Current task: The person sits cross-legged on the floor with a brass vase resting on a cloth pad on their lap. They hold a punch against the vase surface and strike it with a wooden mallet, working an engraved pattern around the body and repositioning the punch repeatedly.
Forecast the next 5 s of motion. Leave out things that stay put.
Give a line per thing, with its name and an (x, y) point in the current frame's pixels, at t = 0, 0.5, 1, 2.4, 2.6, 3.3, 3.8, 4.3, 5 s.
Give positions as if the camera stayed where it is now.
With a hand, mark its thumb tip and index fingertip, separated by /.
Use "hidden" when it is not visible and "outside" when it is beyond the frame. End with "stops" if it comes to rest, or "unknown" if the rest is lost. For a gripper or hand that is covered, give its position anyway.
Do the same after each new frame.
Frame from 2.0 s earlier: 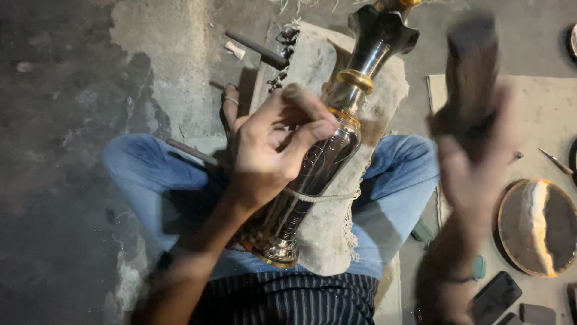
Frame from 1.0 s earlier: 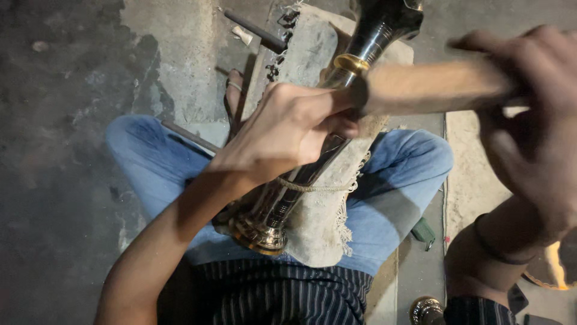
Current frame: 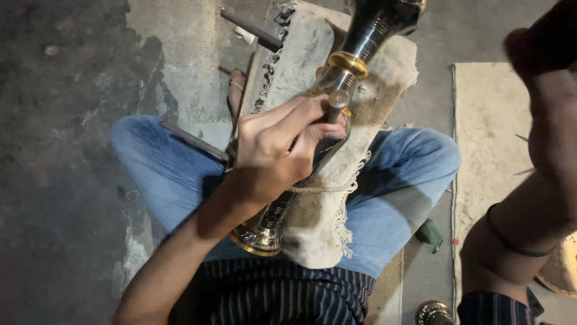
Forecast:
metal engraving punch: (334, 112) (369, 113) (393, 137) (341, 101) (350, 113) (343, 120) (379, 135) (376, 163) (355, 99)
wooden mallet stick: (545, 41) (544, 79) (454, 142) (425, 154) (466, 100) (448, 95) (513, 154) (498, 188) (436, 168)
left hand: (322, 119)/(337, 102) (338, 121)/(358, 112) (356, 116)/(412, 119) (340, 129)/(349, 101) (337, 130)/(340, 119) (341, 122)/(350, 115) (339, 126)/(383, 121) (343, 138)/(388, 152) (344, 124)/(369, 94)
right hand: (493, 89)/(487, 42) (493, 104)/(518, 78) (432, 150)/(482, 112) (393, 169)/(404, 158) (427, 148)/(455, 106) (485, 120)/(490, 69) (456, 161)/(475, 128) (447, 159)/(501, 159) (399, 177)/(419, 167)

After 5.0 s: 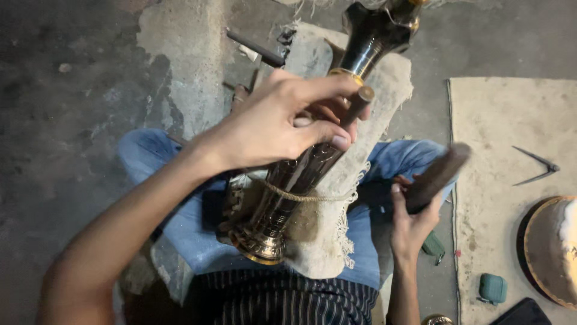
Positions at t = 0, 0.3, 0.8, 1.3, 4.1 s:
metal engraving punch: (353, 111) (370, 127) (380, 132) (363, 134) hidden
wooden mallet stick: (435, 179) (475, 154) (527, 130) (515, 109) (437, 91)
left hand: (344, 135)/(367, 107) (356, 142)/(387, 111) (361, 146)/(394, 119) (338, 132)/(375, 123) outside/(326, 312)
right hand: (399, 188)/(419, 177) (414, 165)/(430, 152) (477, 134)/(532, 113) (465, 133)/(476, 95) (402, 102)/(416, 90)

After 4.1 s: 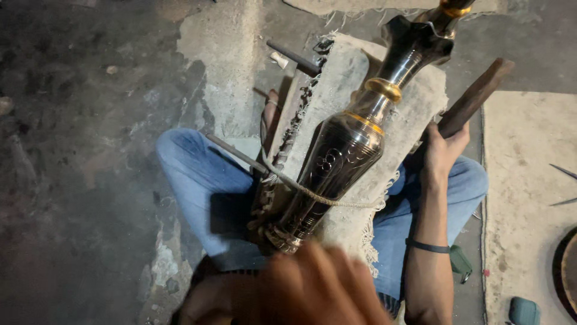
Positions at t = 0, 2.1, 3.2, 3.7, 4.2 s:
metal engraving punch: hidden hidden (259, 153) (284, 120) (310, 131)
wooden mallet stick: (469, 104) (466, 99) (546, 104) (507, 26) (467, 28)
right hand: (430, 114)/(446, 102) (430, 113)/(440, 108) (468, 115)/(499, 98) (475, 28)/outside (457, 41)/(464, 22)

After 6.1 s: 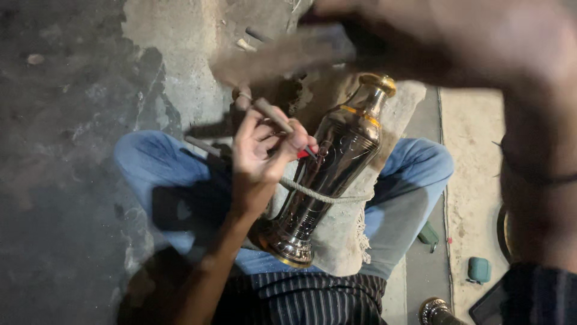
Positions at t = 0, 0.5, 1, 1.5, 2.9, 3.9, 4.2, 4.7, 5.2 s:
metal engraving punch: (284, 125) (326, 147) (331, 146) hidden (335, 162) (347, 177) (265, 187) (249, 193) (264, 216)
wooden mallet stick: (302, 54) (438, 163) (509, 100) (361, 132) (452, 125) (510, 151) (436, 167) (440, 178) (386, 187)
dark brass vase with gold bands: (347, 140) (347, 140) (347, 140) (347, 140) (347, 140) (347, 140) (347, 140) (347, 140) (357, 127)
thin holding rope: (316, 196) (316, 196) (316, 196) (316, 196) (316, 196) (316, 196) (316, 196) (316, 196) (316, 179)
left hand: (303, 134)/(288, 120) (334, 159)/(333, 146) (332, 153)/(336, 138) (330, 161)/(340, 158) (315, 173)/(333, 168) (316, 189)/(344, 170) (291, 187)/(291, 181) (271, 204)/(260, 192) (294, 196)/(278, 196)
right hand: (383, 58)/(367, 5) (406, 163)/(418, 164) (475, 122)/(481, 84) (421, 130)/(415, 86) (436, 150)/(440, 105) (461, 159)/(488, 122) (397, 195)/(412, 166) (391, 189)/(398, 187) (347, 211)/(357, 197)

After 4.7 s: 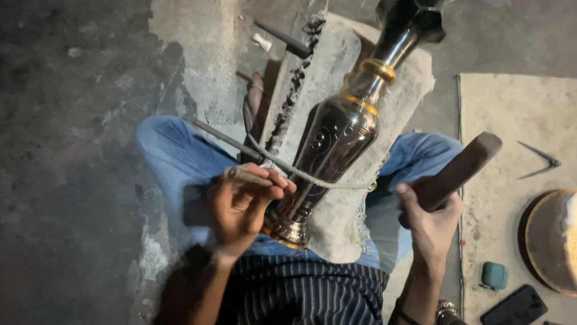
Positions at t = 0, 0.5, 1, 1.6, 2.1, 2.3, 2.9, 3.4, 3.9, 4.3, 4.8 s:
metal engraving punch: (255, 180) (265, 200) (263, 143) (372, 136) (379, 140) (369, 138) (334, 144) (331, 140) (346, 138) (381, 154) (377, 139)
wooden mallet stick: (453, 176) (394, 183) (430, 184) (428, 170) (497, 143) (438, 123) (368, 104) (473, 46) (410, 104) (479, 152) (502, 140)
dark brass vase with gold bands: (343, 128) (353, 114) (362, 100) stops
thin holding rope: (311, 180) (315, 165) (327, 191) stops
left hand: (276, 192)/(266, 180) (295, 184)/(278, 181) (284, 152)/(274, 138) (356, 147)/(383, 119) (360, 154)/(380, 139) (349, 147)/(386, 125) (339, 152)/(338, 147) (336, 152)/(338, 138) (336, 138)/(351, 131) (354, 155)/(393, 143) (348, 152)/(382, 117)
right hand: (401, 186)/(408, 184) (353, 205)/(363, 191) (391, 203)/(404, 186) (394, 186)/(409, 175) (449, 152)/(476, 115) (449, 145)/(475, 85) (411, 76)/(395, 23) (436, 108)/(425, 48) (461, 128)/(469, 59) (422, 152)/(471, 133) (450, 127)/(519, 82)

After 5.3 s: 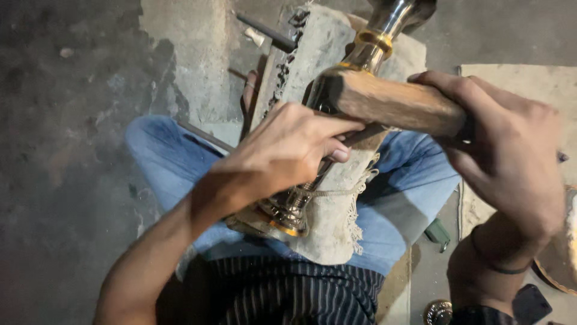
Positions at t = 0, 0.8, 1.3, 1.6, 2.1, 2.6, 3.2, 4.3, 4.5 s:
metal engraving punch: (362, 135) (320, 134) (322, 137) (322, 141) (325, 143) (331, 150) (339, 141) (362, 166) (364, 177)
wooden mallet stick: (401, 107) (382, 73) (413, 65) (392, 94) (355, 107) (401, 104) (509, 101) (466, 170) (466, 200)
left hand: (325, 150)/(356, 128) (322, 151)/(323, 144) (324, 142)/(325, 138) (326, 146)/(329, 133) (325, 150)/(328, 150) (323, 155)/(337, 157) (329, 153)/(341, 134) (313, 161)/(381, 155) (328, 167)/(388, 168)
right hand: (434, 141)/(423, 81) (456, 143)/(428, 75) (455, 89)/(475, 33) (441, 114)/(479, 23) (444, 105)/(403, 71) (418, 99)/(401, 26) (473, 151)/(454, 88) (400, 169)/(448, 153) (415, 177)/(467, 176)

